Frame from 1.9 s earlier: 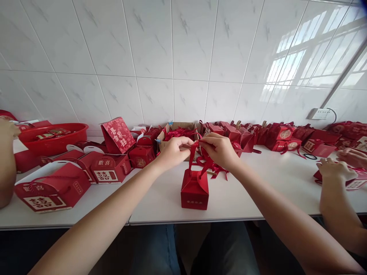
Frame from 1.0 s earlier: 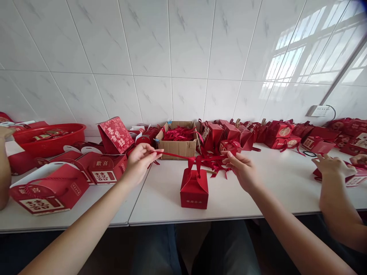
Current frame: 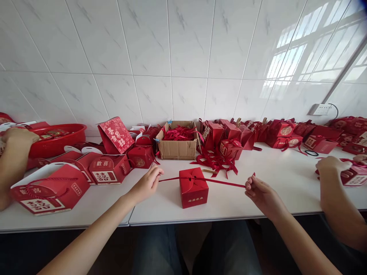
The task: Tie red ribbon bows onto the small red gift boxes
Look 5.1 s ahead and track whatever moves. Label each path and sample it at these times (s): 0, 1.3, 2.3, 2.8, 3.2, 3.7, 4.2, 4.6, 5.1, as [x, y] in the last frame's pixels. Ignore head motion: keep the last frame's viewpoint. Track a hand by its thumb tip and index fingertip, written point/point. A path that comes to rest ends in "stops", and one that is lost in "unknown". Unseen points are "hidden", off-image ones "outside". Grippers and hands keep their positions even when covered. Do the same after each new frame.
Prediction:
small red gift box: [193, 189] [194, 199] [192, 197] [193, 197] [193, 199] stops
long red satin ribbon: [194, 179] [198, 179] [190, 179] [190, 180] [187, 178] [195, 175] [195, 177] [192, 180] [191, 180]
left hand: [160, 178]/[163, 176] [197, 186]/[197, 181] [183, 175]/[179, 176] [183, 178]/[175, 183] [185, 174]/[174, 184] [196, 167]/[197, 165] [192, 180]/[192, 179] [191, 184]/[189, 184] [190, 181]/[190, 176]
right hand: [251, 177]/[250, 183] [204, 178]/[197, 174] [192, 179]/[192, 183] [194, 177]/[195, 182] [193, 181]/[191, 184] [189, 179]/[192, 191] [191, 175]/[194, 187] [193, 178]/[196, 178] [194, 182]/[191, 183]

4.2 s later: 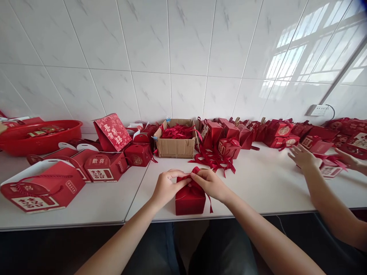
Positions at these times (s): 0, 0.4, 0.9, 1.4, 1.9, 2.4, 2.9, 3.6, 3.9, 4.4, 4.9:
long red satin ribbon: [193, 176] [190, 178] [189, 179] [191, 178] [191, 180] [192, 183] [194, 184] [193, 184] [192, 185] [192, 187] [191, 184]
left hand: [190, 179]/[190, 177] [189, 183]/[187, 182] [187, 180]/[188, 175] [187, 177]/[190, 170] [187, 182]/[188, 181] [186, 180]/[187, 185] [188, 178]/[186, 185] [187, 180]/[186, 185] [188, 179]/[188, 183] [187, 177]/[187, 182] [187, 176]/[185, 180]
right hand: [189, 174]/[192, 186] [191, 177]/[194, 177] [192, 181]/[189, 182] [190, 180]/[190, 186] [192, 180]/[190, 185] [200, 180]/[195, 177] [201, 169]/[195, 172] [203, 173]/[201, 175] [188, 175]/[185, 172] [196, 179]/[187, 188] [203, 181]/[190, 191]

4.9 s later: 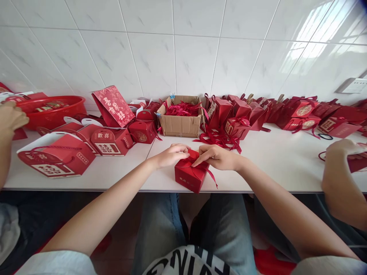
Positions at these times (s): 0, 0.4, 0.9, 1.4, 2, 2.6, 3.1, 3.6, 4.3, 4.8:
long red satin ribbon: [194, 160] [194, 160] [194, 159] [198, 161] [199, 161] [197, 161] [197, 166] [199, 164] [201, 164] [196, 165]
left hand: [190, 153]/[188, 157] [192, 155]/[185, 160] [195, 154]/[186, 162] [197, 158]/[184, 163] [197, 156]/[186, 164] [193, 149]/[193, 159] [194, 157]/[188, 163] [198, 159]/[194, 164] [197, 161]/[185, 166] [175, 150]/[184, 153]
right hand: [205, 159]/[192, 167] [204, 159]/[192, 169] [199, 153]/[194, 151] [200, 151]/[198, 149] [201, 152]/[201, 148] [207, 153]/[198, 158] [202, 161]/[190, 168] [205, 154]/[201, 158] [204, 151]/[209, 153] [217, 161]/[208, 148]

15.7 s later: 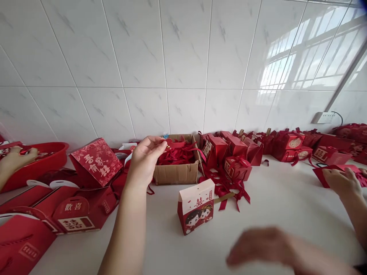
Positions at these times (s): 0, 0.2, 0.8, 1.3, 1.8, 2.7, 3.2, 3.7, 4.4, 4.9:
cartoon couple gift box: [196, 207] [196, 207] [196, 207] [196, 207] [196, 207] [196, 207] [196, 207] [196, 207] [203, 169] [198, 167]
short red ribbon strap: [175, 144] [192, 172] [202, 164] [216, 183] [227, 209] [204, 165] [212, 162] [213, 163] [213, 156] [203, 156]
left hand: [170, 142]/[165, 141] [180, 158]/[178, 155] [193, 162]/[199, 157] [208, 183]/[212, 179] [215, 195]/[221, 207] [203, 170]/[211, 158] unknown
right hand: [258, 214]/[244, 195] [211, 187]/[209, 164] [204, 166]/[206, 164] [216, 185]/[217, 180] [225, 208]/[228, 212] [201, 171]/[199, 172] [214, 160]/[211, 163] [216, 160]/[214, 162] [214, 154]/[211, 155] [202, 157]/[201, 156]

